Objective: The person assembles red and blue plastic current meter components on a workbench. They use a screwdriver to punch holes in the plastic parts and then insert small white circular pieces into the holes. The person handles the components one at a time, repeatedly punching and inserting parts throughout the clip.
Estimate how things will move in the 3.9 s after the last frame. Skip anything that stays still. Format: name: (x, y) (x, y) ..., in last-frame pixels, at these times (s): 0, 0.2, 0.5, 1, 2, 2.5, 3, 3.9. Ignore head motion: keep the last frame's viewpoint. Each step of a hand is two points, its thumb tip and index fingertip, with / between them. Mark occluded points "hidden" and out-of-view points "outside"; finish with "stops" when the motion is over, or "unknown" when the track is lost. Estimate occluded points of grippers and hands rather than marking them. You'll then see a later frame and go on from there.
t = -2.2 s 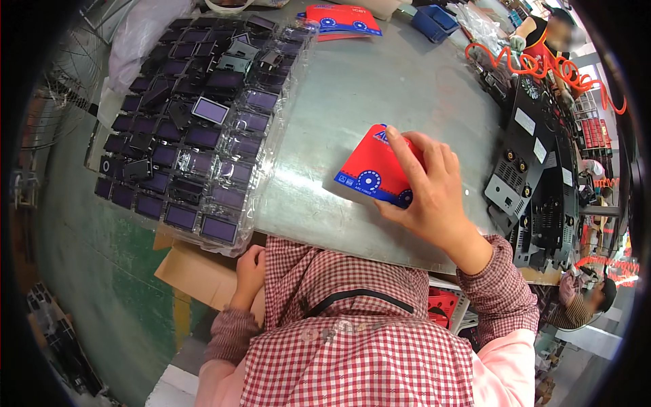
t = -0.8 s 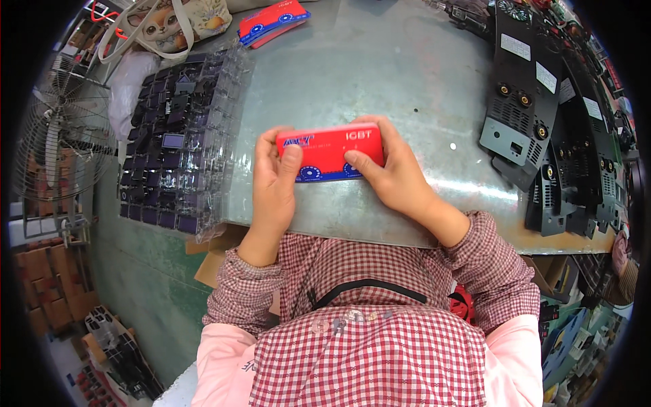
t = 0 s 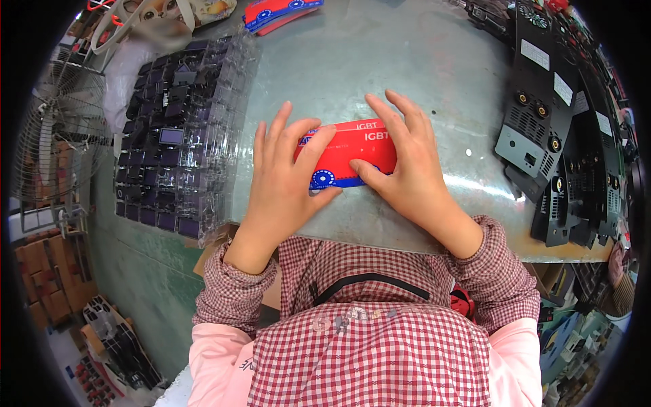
red and blue IGBT panel label: (346, 159) (343, 167) (342, 183) (278, 273) (239, 268) (232, 271) (226, 270) (219, 279)
left hand: (328, 184)/(332, 129) (332, 191)/(332, 141) (318, 186)/(315, 167) (253, 285)/(270, 220) (223, 270)/(233, 246) (244, 273)/(228, 255) (237, 269)/(228, 259) (230, 271)/(218, 266)
right hand: (367, 154)/(377, 104) (360, 169)/(365, 148) (367, 184)/(370, 173) (294, 271)/(293, 265) (243, 261)/(240, 255) (232, 261)/(232, 257) (226, 260)/(225, 256) (222, 273)/(215, 264)

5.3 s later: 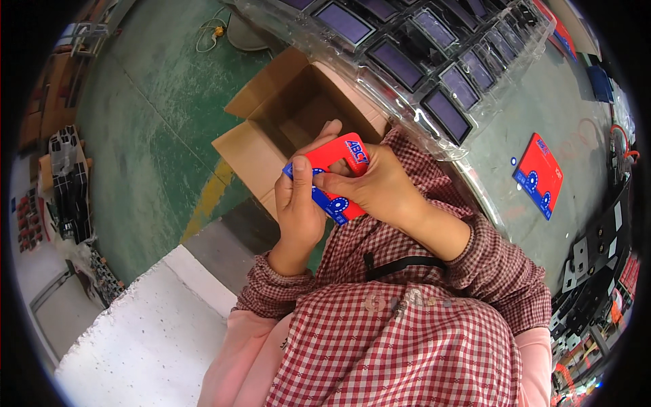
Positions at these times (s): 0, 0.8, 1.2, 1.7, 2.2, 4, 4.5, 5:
red and blue IGBT panel label: (334, 175) (339, 182) (338, 181) (324, 182) (297, 162) (289, 140) (300, 137) (287, 155)
left hand: (296, 157)/(329, 136) (290, 175)/(319, 157) (289, 179)/(305, 165) (282, 161)/(315, 137) (239, 166)/(267, 123) (223, 165)/(254, 148) (276, 165)/(273, 143) (280, 156)/(298, 133)
right hand: (321, 180)/(329, 178) (324, 179)/(325, 175) (325, 177)/(327, 174) (314, 187)/(314, 173) (319, 196)/(313, 177) (320, 172)/(309, 163) (327, 167)/(316, 162) (323, 185)/(309, 174)

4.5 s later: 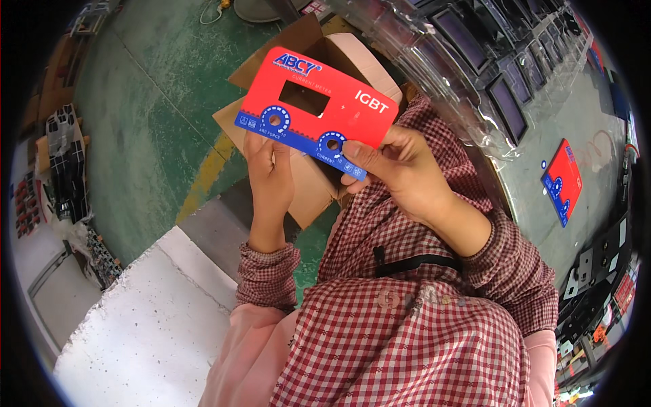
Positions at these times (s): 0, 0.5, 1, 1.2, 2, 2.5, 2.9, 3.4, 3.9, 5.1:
red and blue IGBT panel label: (316, 111) (304, 130) (306, 150) (305, 162) (544, 173) (574, 180) (571, 186) (574, 188) (580, 192) (584, 220)
left hand: (285, 141)/(283, 116) (296, 131)/(317, 106) (308, 157)/(324, 130) (307, 174)/(326, 143) (540, 199)/(530, 198) (566, 222)/(570, 200) (558, 224)/(565, 207) (565, 231)/(571, 214) (572, 223)/(578, 196) (578, 248)/(581, 227)
right hand: (350, 147)/(336, 141) (345, 168)/(328, 154) (356, 165)/(343, 142) (357, 175)/(345, 154) (554, 206)/(560, 201) (572, 225)/(574, 212) (567, 229)/(570, 200) (565, 231)/(573, 206) (576, 255)/(569, 216) (565, 276)/(585, 242)

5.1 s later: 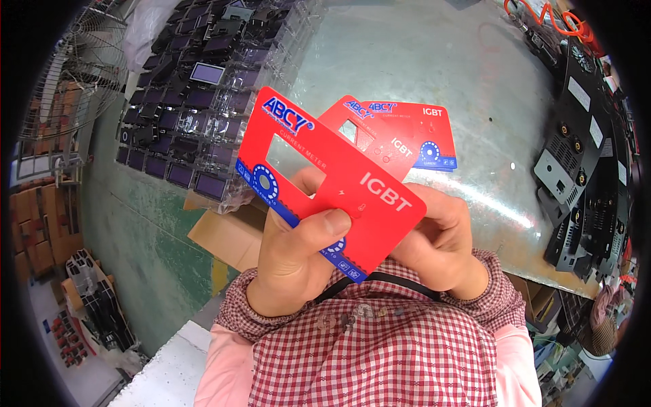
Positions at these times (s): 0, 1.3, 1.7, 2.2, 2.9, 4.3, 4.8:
red and blue IGBT panel label: (325, 183) (309, 178) (326, 185) (323, 193) (318, 191) (354, 199) (367, 193)
left hand: (339, 213)/(338, 189) (327, 204)/(339, 184) (335, 213)/(339, 191) (339, 224)/(339, 204) (346, 229)/(352, 215) (360, 244)/(364, 225) (356, 218)/(363, 196)
right hand: (390, 242)/(369, 193) (369, 242)/(372, 225) (364, 233)/(365, 197) (369, 236)/(360, 210) (365, 224)/(361, 198) (381, 249)/(377, 225) (426, 225)/(392, 201)

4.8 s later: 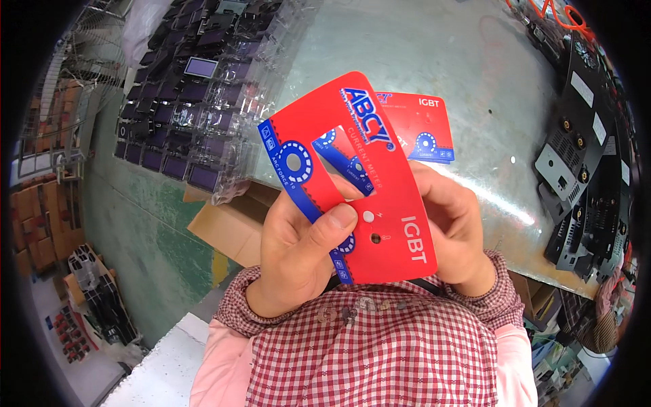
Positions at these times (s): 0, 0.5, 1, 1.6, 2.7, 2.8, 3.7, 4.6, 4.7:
red and blue IGBT panel label: (356, 183) (356, 181) (347, 189) (342, 203) (347, 204) (356, 207) (367, 217) (343, 200) (346, 197)
left hand: (344, 209)/(353, 186) (361, 219)/(354, 208) (368, 225)/(372, 216) (363, 235)/(360, 226) (347, 238)/(333, 218) (355, 245)/(339, 219) (378, 267)/(361, 242) (341, 236)/(341, 218) (344, 235)/(340, 218)
right hand: (417, 217)/(382, 192) (392, 237)/(382, 203) (385, 222)/(379, 202) (385, 230)/(373, 216) (373, 258)/(367, 234) (376, 260)/(371, 236) (380, 274)/(391, 252) (399, 253)/(398, 237) (393, 254)/(389, 231)

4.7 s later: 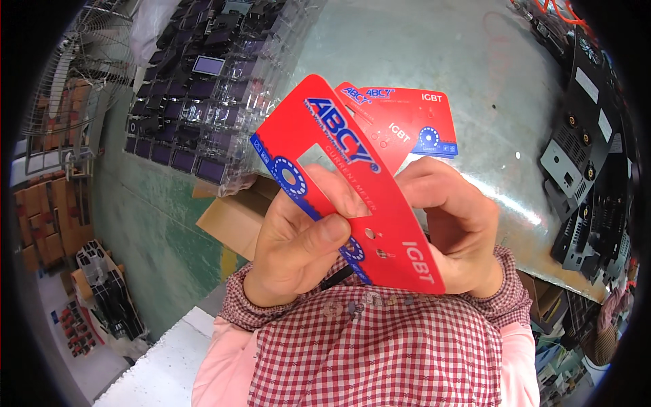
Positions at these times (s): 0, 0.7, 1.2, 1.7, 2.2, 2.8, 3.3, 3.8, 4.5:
red and blue IGBT panel label: (344, 186) (310, 165) (355, 149) (384, 127) (387, 138) (380, 120) (458, 114) (483, 93) (478, 99)
red and blue IGBT panel label: (374, 129) (374, 129) (374, 129) (374, 129) (374, 129) (374, 129) (383, 137) (371, 145) (406, 135)
left hand: (341, 222)/(339, 207) (304, 184)/(310, 164) (386, 183)/(367, 150) (406, 180)/(391, 135) (405, 188)/(404, 159) (398, 166)/(395, 129) (375, 144)/(348, 98) (356, 154)/(330, 91) (360, 129)/(343, 118)
right hand: (391, 244)/(387, 219) (403, 234)/(407, 230) (422, 189)/(425, 175) (453, 181)/(473, 157) (438, 186)/(451, 167) (503, 167)/(508, 160) (506, 138)/(499, 121) (507, 138)/(506, 123) (453, 151)/(467, 109)

